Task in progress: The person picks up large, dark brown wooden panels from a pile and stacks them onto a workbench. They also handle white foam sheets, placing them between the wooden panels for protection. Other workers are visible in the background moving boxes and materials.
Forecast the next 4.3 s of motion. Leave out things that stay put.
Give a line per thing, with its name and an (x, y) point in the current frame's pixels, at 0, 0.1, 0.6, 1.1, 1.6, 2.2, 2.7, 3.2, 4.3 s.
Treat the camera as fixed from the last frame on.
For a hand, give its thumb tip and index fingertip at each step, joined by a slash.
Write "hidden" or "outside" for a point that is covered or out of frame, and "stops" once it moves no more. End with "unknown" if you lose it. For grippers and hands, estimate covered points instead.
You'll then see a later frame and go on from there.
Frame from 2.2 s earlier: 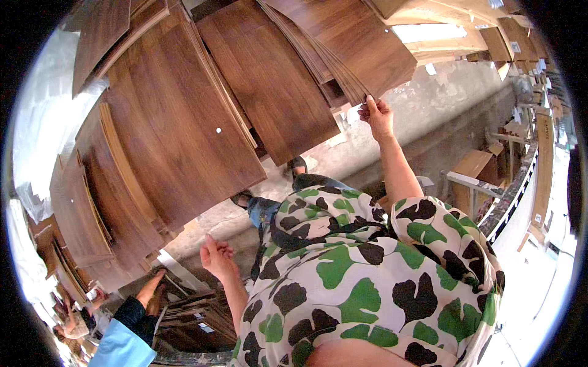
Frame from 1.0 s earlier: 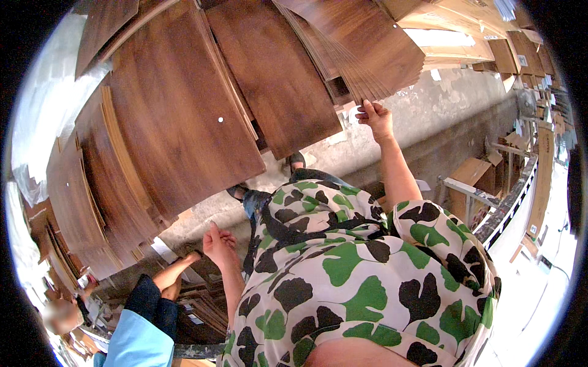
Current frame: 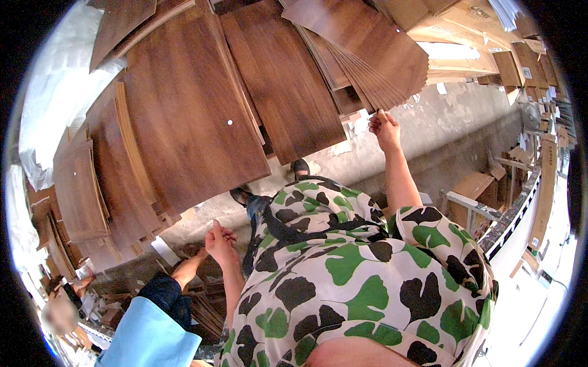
fanned stack of small brown wooden panels: (369, 50) (369, 50) (362, 43) (356, 39) (364, 38) (357, 30) stops
left hand: (213, 221)/(221, 231) (214, 222)/(221, 232) (215, 214)/(223, 224) (217, 214)/(224, 224) (239, 225)/(245, 231) (263, 233)/(268, 238) (270, 246)/(273, 251) (236, 260)/(241, 262) (228, 270)/(233, 270)
right hand: (380, 110)/(375, 116) (381, 109)/(376, 115) (360, 104)/(356, 109) (352, 99)/(344, 104) (359, 94)/(355, 99) (370, 105)/(371, 109) (315, 65)/(315, 73) (194, 172)/(202, 177) (146, 197)/(153, 202)

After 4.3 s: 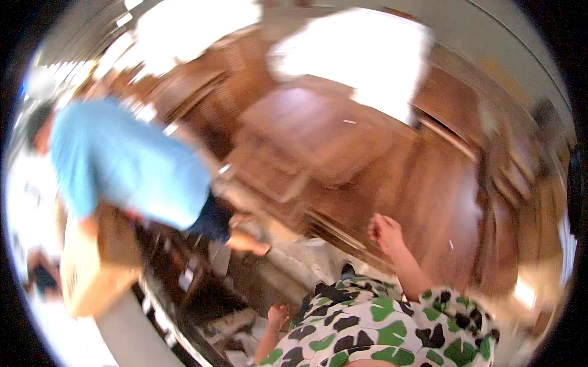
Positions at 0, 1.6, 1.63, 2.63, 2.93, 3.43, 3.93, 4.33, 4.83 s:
bundle of dark brown wooden panels: (312, 128) (312, 128) (312, 128) (301, 130) (309, 139) (320, 143) (309, 99) (278, 99) (272, 114)
left hand: (286, 305)/(286, 308) (326, 288)/(319, 290) (326, 285)/(320, 288) (248, 146)/(252, 150) (251, 120)/(245, 124) (276, 117)/(258, 126) (248, 90)/(232, 101) (209, 92)/(201, 96) (212, 125)/(200, 127)
right hand: (378, 214)/(373, 220) (409, 206)/(405, 211) (406, 205)/(401, 211) (344, 159)/(341, 164) (365, 177)/(362, 180) (380, 179)/(379, 183) (369, 131)/(378, 129) (348, 141)/(356, 131) (346, 153)/(356, 139)

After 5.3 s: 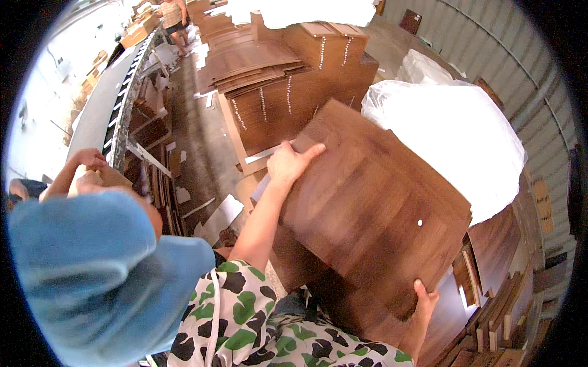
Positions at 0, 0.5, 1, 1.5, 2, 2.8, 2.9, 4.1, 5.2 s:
bundle of dark brown wooden panels: (377, 206) (388, 313) (360, 276) (216, 140) (192, 79) (221, 41) (225, 44) (234, 50) hidden
dark brown wooden panel with white dot: (354, 158) (354, 158) (354, 158) (354, 158) (354, 158) (354, 158) (354, 158) (354, 158) (352, 186)
left hand: (323, 150)/(289, 152) (371, 245)/(334, 231) (342, 203)/(309, 192) (214, 127)/(202, 134) (184, 87)/(173, 97) (227, 42)/(220, 45) (229, 46)/(223, 49) (240, 125)/(244, 125) (287, 189)/(292, 182)
right hand: (416, 285)/(425, 275) (423, 349)/(431, 344) (401, 350)/(409, 343) (307, 240)/(325, 242) (265, 128)/(272, 133) (242, 81)/(246, 91) (243, 86)/(247, 100) (236, 191)/(231, 196) (249, 199)/(246, 203)

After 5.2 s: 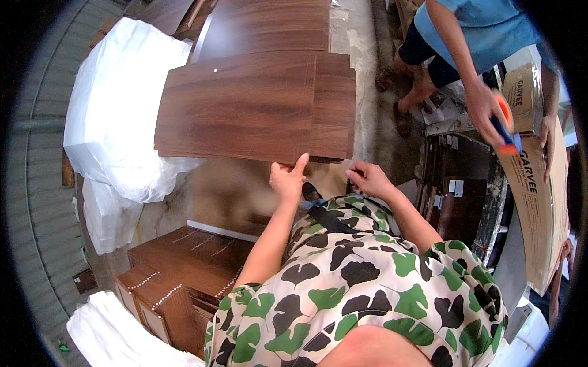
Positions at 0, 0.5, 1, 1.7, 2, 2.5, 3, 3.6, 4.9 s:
dark brown wooden panel with white dot: (239, 106) (233, 110) (235, 130) (236, 134) (239, 133) (241, 135) (251, 110) hidden hidden
left hand: (304, 155)/(293, 164) (261, 159)/(266, 166) (267, 189)/(276, 187) (267, 191)/(268, 184) (261, 192)/(266, 186) (271, 175)/(283, 176) (285, 158)/(290, 163) (386, 148)/(380, 155) (433, 143)/(427, 145)
right hand: (349, 174)/(353, 174) (359, 169)/(362, 171) (334, 138)/(335, 146) (321, 53)/(334, 47) (328, 53)/(338, 48) (390, 200)/(392, 203) (412, 213)/(409, 218) (439, 183)/(432, 180) (442, 215)/(436, 215)

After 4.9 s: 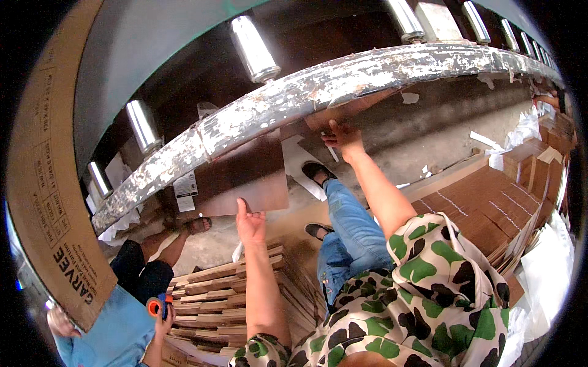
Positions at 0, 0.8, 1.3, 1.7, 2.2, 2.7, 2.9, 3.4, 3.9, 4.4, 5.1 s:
pair of brown wooden panels with white label: (237, 179) (285, 201) (239, 260) (244, 318) outside outside outside (304, 360) outside outside (291, 347)
left hand: (237, 200)/(243, 197) (290, 243)/(301, 234) (279, 258)/(288, 251) (263, 335)/(282, 327) outside outside/(339, 359) (349, 366)/(352, 355) outside/(347, 356) (334, 360)/(337, 351) outside/(323, 366) (325, 363)/(330, 361)
right hand: (330, 122)/(331, 128) (268, 252)/(265, 258) (281, 241)/(275, 233) (280, 246)/(274, 246) (234, 347)/(238, 333) outside outside (253, 351)/(256, 344) (251, 348)/(257, 343) (287, 362)/(285, 351) (298, 360)/(303, 350)

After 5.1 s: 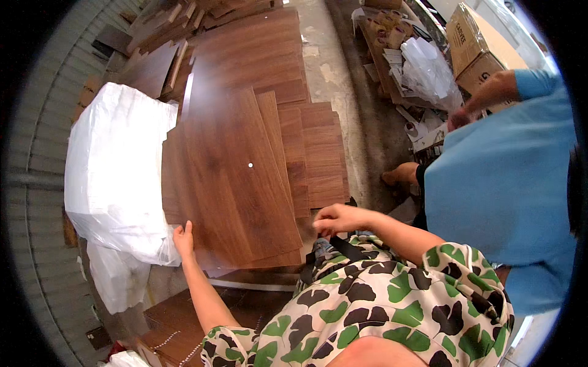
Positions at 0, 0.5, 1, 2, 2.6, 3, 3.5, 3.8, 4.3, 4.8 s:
pair of brown wooden panels with white label: (234, 179) (238, 165) (212, 177) stops
large dark brown wooden panel: (246, 32) (246, 32) (246, 32) (246, 32) (239, 48) (245, 47) (244, 48) (243, 49) (249, 37) (231, 60)
left hand: (188, 223)/(182, 226) (283, 193)/(268, 175) (265, 219)/(247, 218) (305, 91)/(309, 97) (294, 100)/(295, 106) (298, 83)/(303, 85) (295, 69)/(301, 70) (288, 55)/(290, 58) (273, 29)/(277, 36) (236, 75)/(235, 81)
right hand: (315, 226)/(318, 230) (391, 153)/(390, 158) (400, 153)/(400, 155) (312, 36)/(312, 35) (281, 37)/(285, 42) (280, 30)/(282, 33) (277, 24)/(278, 26) (266, 22)/(266, 29) (273, 22)/(272, 29) (232, 25)/(228, 36)

